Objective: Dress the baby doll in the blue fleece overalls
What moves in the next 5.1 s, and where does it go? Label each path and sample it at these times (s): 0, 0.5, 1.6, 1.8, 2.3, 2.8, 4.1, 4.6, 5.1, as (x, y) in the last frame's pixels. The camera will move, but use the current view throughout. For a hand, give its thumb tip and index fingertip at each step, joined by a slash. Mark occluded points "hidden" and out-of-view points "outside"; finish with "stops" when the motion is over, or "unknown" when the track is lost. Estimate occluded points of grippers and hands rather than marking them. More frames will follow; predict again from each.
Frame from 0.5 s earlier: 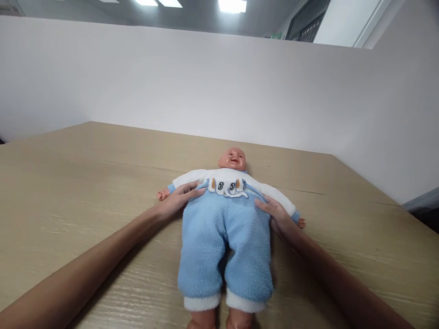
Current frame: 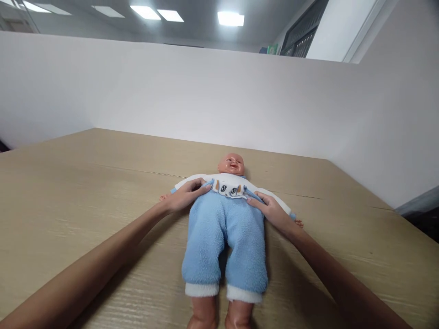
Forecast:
left hand: (212, 186)/(208, 193) (201, 188)/(203, 195) (206, 189)/(209, 192) (203, 193)/(202, 197) (206, 189)/(211, 187) (202, 189)/(204, 192) (200, 183)/(209, 187) (204, 184)/(209, 191) (204, 183)/(205, 190)
right hand: (246, 198)/(245, 200) (260, 199)/(255, 195) (260, 198)/(251, 197) (257, 204)/(257, 211) (261, 199)/(251, 192) (260, 196)/(255, 195) (256, 200)/(249, 199) (257, 199)/(251, 195) (261, 204)/(258, 201)

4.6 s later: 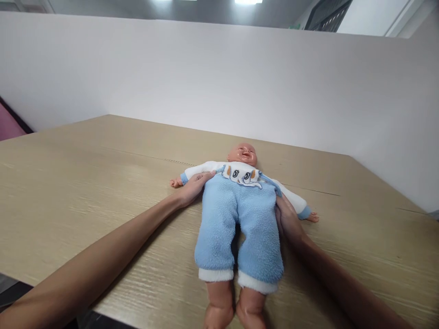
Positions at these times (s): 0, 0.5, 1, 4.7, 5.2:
right hand: (271, 191)/(265, 187) (276, 196)/(272, 193) (269, 168)/(269, 177) (237, 160)/(229, 164) (238, 161)/(232, 162)

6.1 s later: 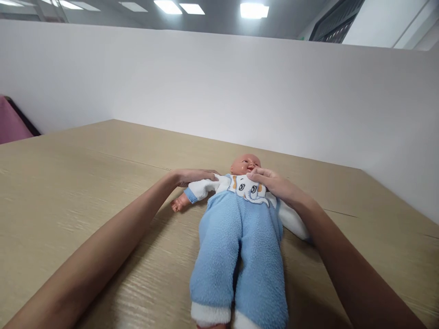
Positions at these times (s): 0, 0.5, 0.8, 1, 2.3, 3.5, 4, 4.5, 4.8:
blue fleece overalls: (241, 245) (241, 246) (242, 244) (242, 245) (234, 248) stops
left hand: (219, 183)/(224, 182) (212, 191)/(218, 185) (202, 198)/(210, 187) (205, 196)/(211, 187) (282, 207)/(286, 200) (272, 189)/(265, 189) (264, 178)/(258, 180) (258, 182)/(260, 178) (262, 186)/(262, 183)
right hand: (246, 177)/(248, 183) (244, 184)/(248, 192) (247, 185)/(256, 192) (256, 188)/(260, 189) (296, 199)/(305, 191) (281, 197)/(279, 203) unknown

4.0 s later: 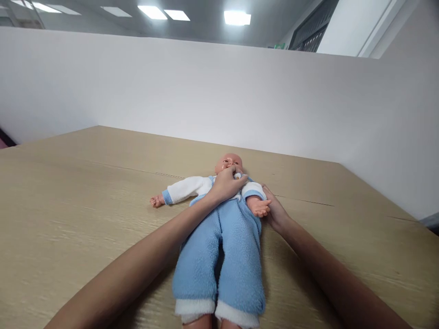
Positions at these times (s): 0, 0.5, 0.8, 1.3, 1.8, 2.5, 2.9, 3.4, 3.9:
left hand: (248, 176)/(242, 178) (243, 180)/(245, 176) (247, 184)/(247, 181) (248, 178)/(244, 179) (214, 186)/(212, 184) (200, 192)/(195, 200) (202, 194)/(199, 201) (203, 193)/(200, 201) (202, 191)/(201, 189)

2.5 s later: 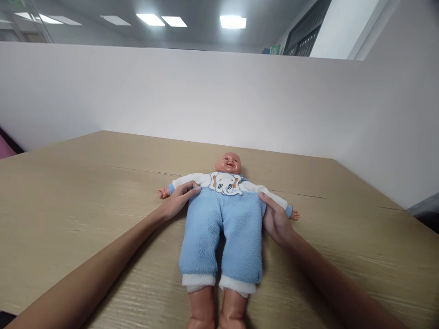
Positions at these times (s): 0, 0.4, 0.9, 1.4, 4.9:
blue fleece overalls: (223, 228) (224, 227) (224, 227) (224, 227) (176, 207)
left hand: (200, 188)/(197, 195) (203, 189)/(200, 196) (203, 188)/(201, 196) (203, 187)/(202, 185) unknown
right hand: (260, 194)/(255, 194) (251, 200)/(254, 192) (251, 202)/(252, 203) (273, 208)/(276, 193) (220, 197)/(218, 194)

